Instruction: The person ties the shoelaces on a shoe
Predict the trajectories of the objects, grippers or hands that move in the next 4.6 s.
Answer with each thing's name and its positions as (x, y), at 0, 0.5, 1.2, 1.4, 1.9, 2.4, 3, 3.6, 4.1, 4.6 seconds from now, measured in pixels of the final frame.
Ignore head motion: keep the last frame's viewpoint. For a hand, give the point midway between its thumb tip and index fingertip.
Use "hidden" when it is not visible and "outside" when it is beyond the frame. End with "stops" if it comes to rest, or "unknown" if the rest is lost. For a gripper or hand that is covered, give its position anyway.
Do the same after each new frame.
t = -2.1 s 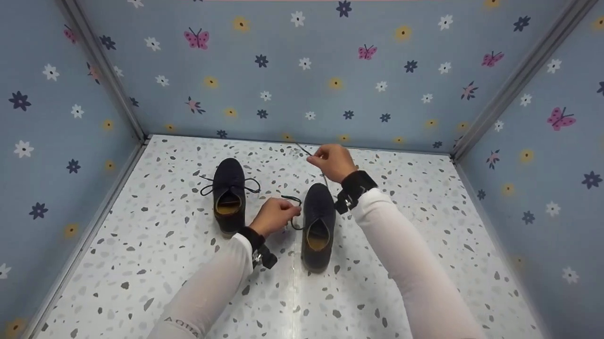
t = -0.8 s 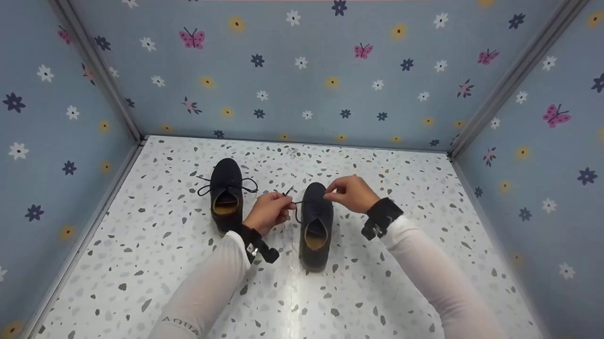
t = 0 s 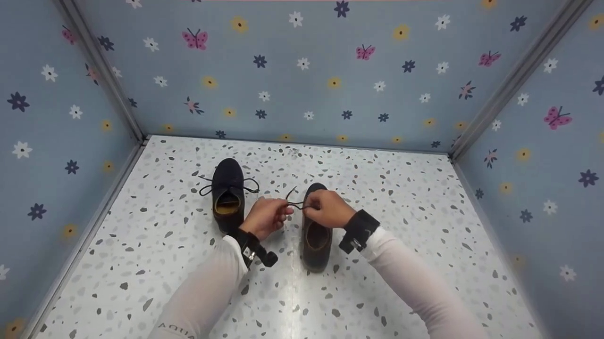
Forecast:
dark shoelace: (302, 205) (303, 207) (305, 206) (305, 206) (308, 205) (315, 207) stops
left hand: (282, 200) (277, 210) (287, 195) (286, 201) (288, 197) (300, 208) (325, 233) (304, 201) (311, 195) (305, 196)
right hand: (301, 208) (306, 207) (311, 207) (313, 205) (316, 199) (321, 191) (322, 190) (319, 190) (316, 189) (325, 188)

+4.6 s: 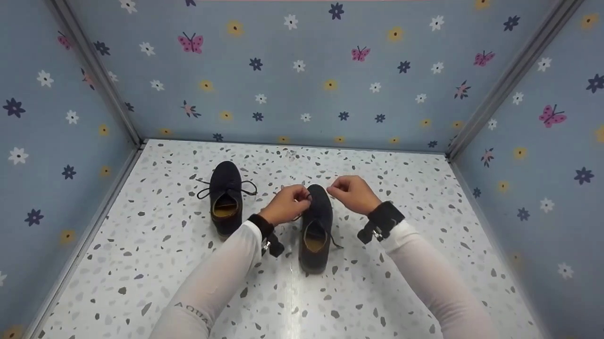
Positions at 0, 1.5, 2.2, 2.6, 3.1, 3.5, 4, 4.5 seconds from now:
dark shoelace: (316, 208) (314, 212) (314, 212) (313, 213) (312, 214) (314, 217) (314, 220) (313, 215)
left hand: (303, 198) (298, 194) (297, 196) (297, 198) (297, 209) (301, 220) (304, 228) (297, 204)
right hand: (322, 189) (316, 212) (309, 208) stops

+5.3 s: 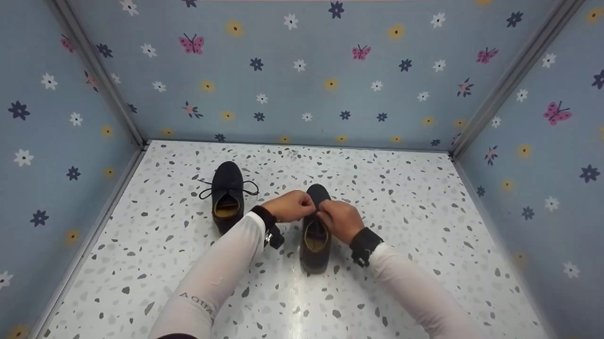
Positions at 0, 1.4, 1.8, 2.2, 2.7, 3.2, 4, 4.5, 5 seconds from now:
left hand: (305, 208) (303, 202) (306, 199) (301, 200) (296, 204) (297, 205) (296, 203) (289, 203) (286, 203)
right hand: (314, 208) (319, 219) (329, 210) (338, 205) (341, 207) (334, 206) (342, 202) (346, 204) (350, 204)

